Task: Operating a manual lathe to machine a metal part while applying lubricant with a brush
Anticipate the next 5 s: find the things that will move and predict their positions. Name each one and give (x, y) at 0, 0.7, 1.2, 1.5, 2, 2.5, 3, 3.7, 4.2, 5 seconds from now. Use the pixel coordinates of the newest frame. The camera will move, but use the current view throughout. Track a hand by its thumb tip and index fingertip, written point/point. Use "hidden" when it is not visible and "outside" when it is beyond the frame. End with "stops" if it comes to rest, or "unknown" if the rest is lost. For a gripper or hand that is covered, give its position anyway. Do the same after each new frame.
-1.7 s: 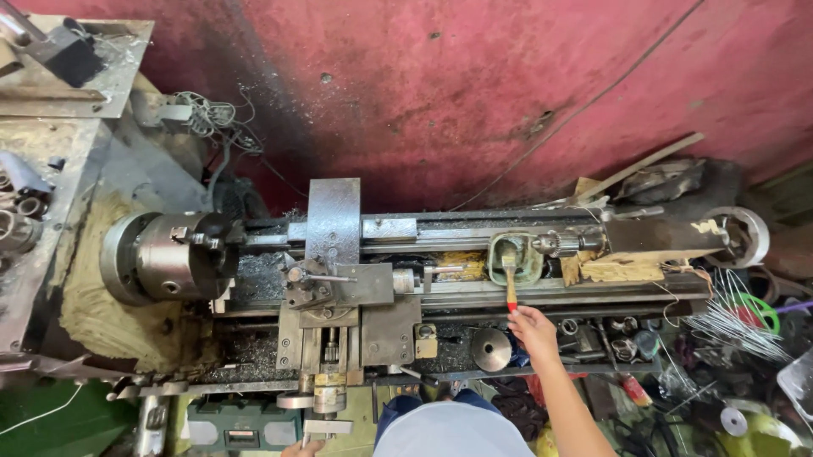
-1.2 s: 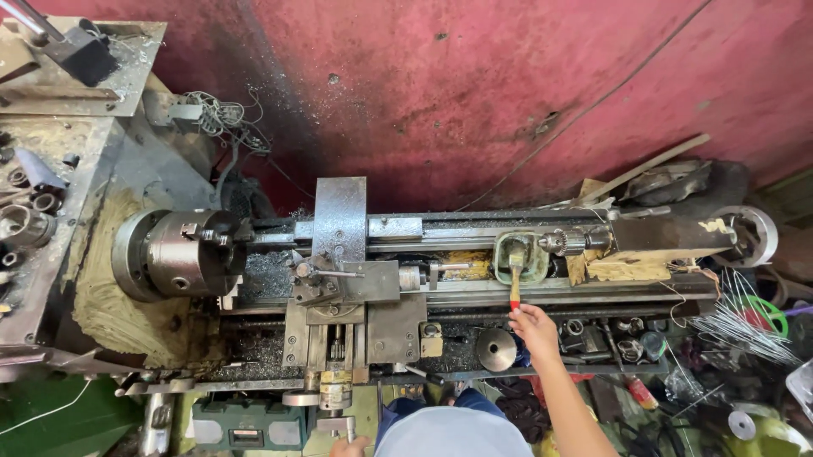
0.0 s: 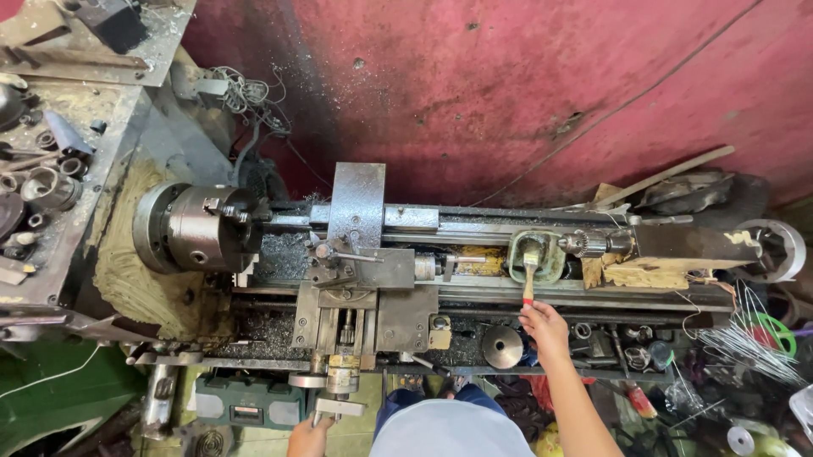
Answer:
left hand: (330, 418)/(330, 428) (370, 419)/(363, 432) (370, 409)/(363, 424) (366, 409)/(364, 422) (357, 407)/(352, 416) (331, 410)/(334, 422) (333, 417)/(331, 431) (255, 330)/(264, 328) (232, 288)/(246, 284) (234, 283)/(247, 284)

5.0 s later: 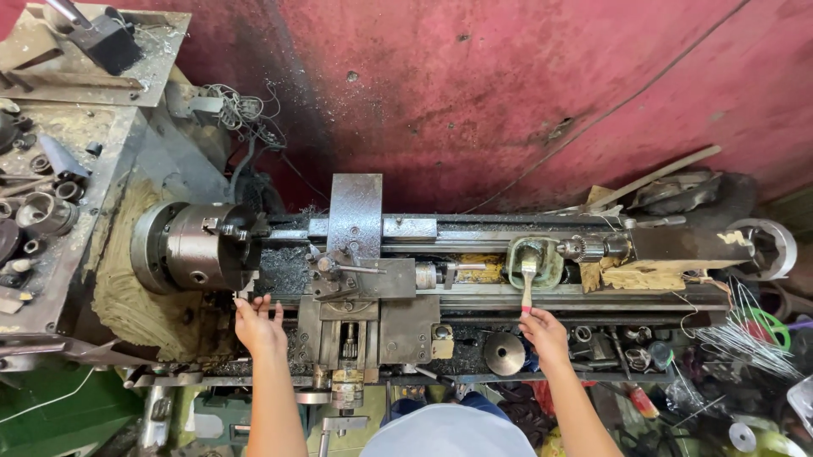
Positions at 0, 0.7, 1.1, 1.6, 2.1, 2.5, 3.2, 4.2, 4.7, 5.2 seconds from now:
left hand: (235, 299)/(249, 299) (228, 296)/(243, 299) (211, 274)/(233, 289) (208, 280)/(229, 288) (255, 292)/(268, 284) (256, 276)/(270, 264) (258, 278)/(270, 264) (259, 274)/(270, 263) (261, 275)/(268, 262) (245, 295)/(256, 286)

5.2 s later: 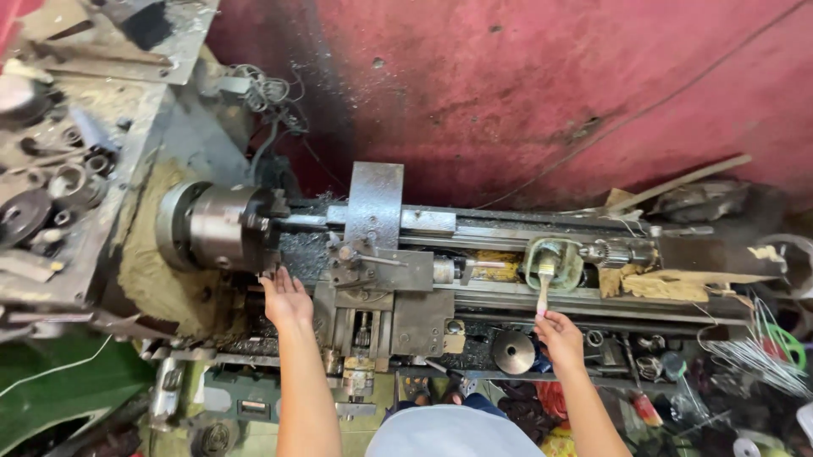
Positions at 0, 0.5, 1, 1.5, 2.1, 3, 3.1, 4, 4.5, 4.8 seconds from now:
red-tipped wooden paintbrush: (544, 284) (542, 285) (544, 283) (551, 286) (567, 300) (645, 273) (650, 275) (655, 267) (661, 259) (685, 250)
left hand: (262, 279)/(273, 272) (246, 283)/(247, 278) (254, 283)/(252, 284) (310, 327)/(295, 319) (325, 377)/(313, 375) (323, 388)/(335, 409) (323, 387)/(333, 405) (326, 391)/(348, 416) stops
right hand: (537, 318)/(541, 315) (534, 316)/(538, 313) (541, 316)/(544, 314) (552, 309)/(551, 310) (583, 311)/(577, 313) (648, 275)/(651, 273) (653, 275)/(655, 275) (656, 269)/(656, 267) (664, 253)/(664, 256) (696, 244)/(697, 250)

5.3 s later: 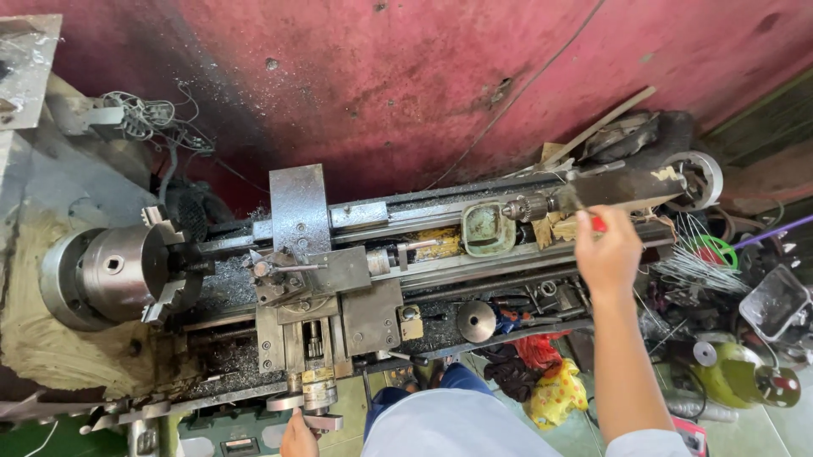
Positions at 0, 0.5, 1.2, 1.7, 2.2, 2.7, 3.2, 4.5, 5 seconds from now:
red-tipped wooden paintbrush: (582, 209) (571, 225) (558, 236) (553, 252) (498, 266) (445, 266) (434, 256) (418, 267) (439, 263)
right hand: (581, 216)/(585, 214) (576, 225)/(579, 223) (573, 239)/(578, 237) (565, 259)/(568, 254) (503, 263)/(505, 263) (452, 263)/(454, 261) (431, 257)/(432, 256) (415, 265)/(415, 261) (444, 258)/(447, 256)

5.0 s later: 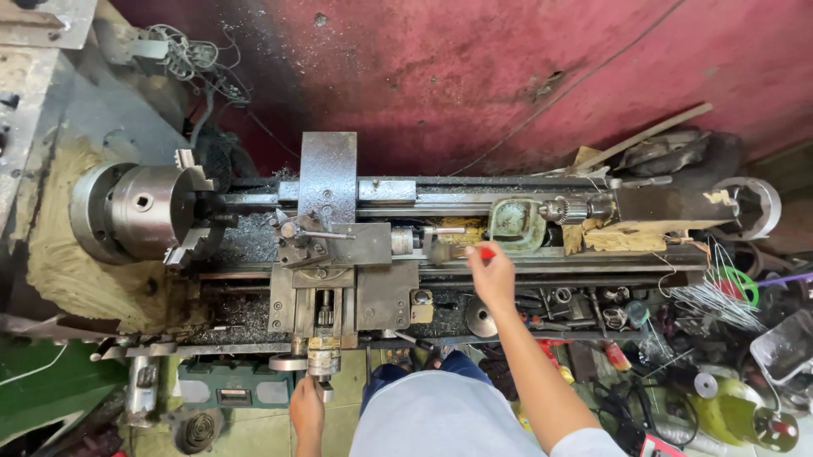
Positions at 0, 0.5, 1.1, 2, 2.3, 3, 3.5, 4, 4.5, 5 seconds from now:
red-tipped wooden paintbrush: (462, 253) (478, 261) (509, 265) (548, 267) (561, 264) (516, 242) (456, 239) (496, 245) (475, 254) (489, 257)
green plastic lubricant tub: (517, 225) (517, 225) (517, 225) (532, 226) (532, 227) (510, 227) (445, 228) (433, 226) (418, 228) (418, 228)
right hand: (470, 249)/(471, 247) (486, 259)/(488, 257) (512, 269)/(514, 266) (554, 267)/(556, 269) (566, 264)/(568, 265) (511, 245)/(515, 240) (452, 243)/(455, 239) (501, 249)/(504, 244) (477, 254)/(479, 250) (497, 256)/(498, 256)

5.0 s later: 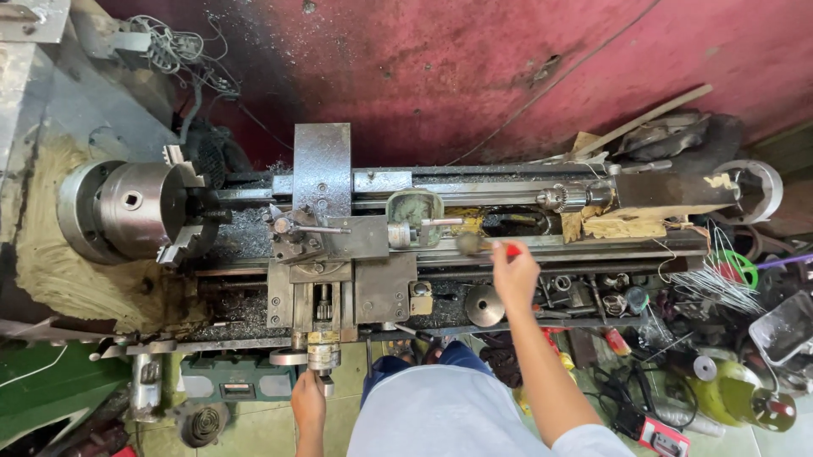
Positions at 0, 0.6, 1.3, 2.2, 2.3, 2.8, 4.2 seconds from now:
red-tipped wooden paintbrush: (488, 246) (532, 248) (574, 250) (557, 255) (565, 255) (526, 246) (505, 189)
right hand: (497, 245)/(498, 245) (539, 245)/(542, 246) (574, 254)/(578, 253) (566, 256)/(570, 255) (574, 255)/(576, 256) (529, 251)/(532, 248) (517, 186)/(519, 188)

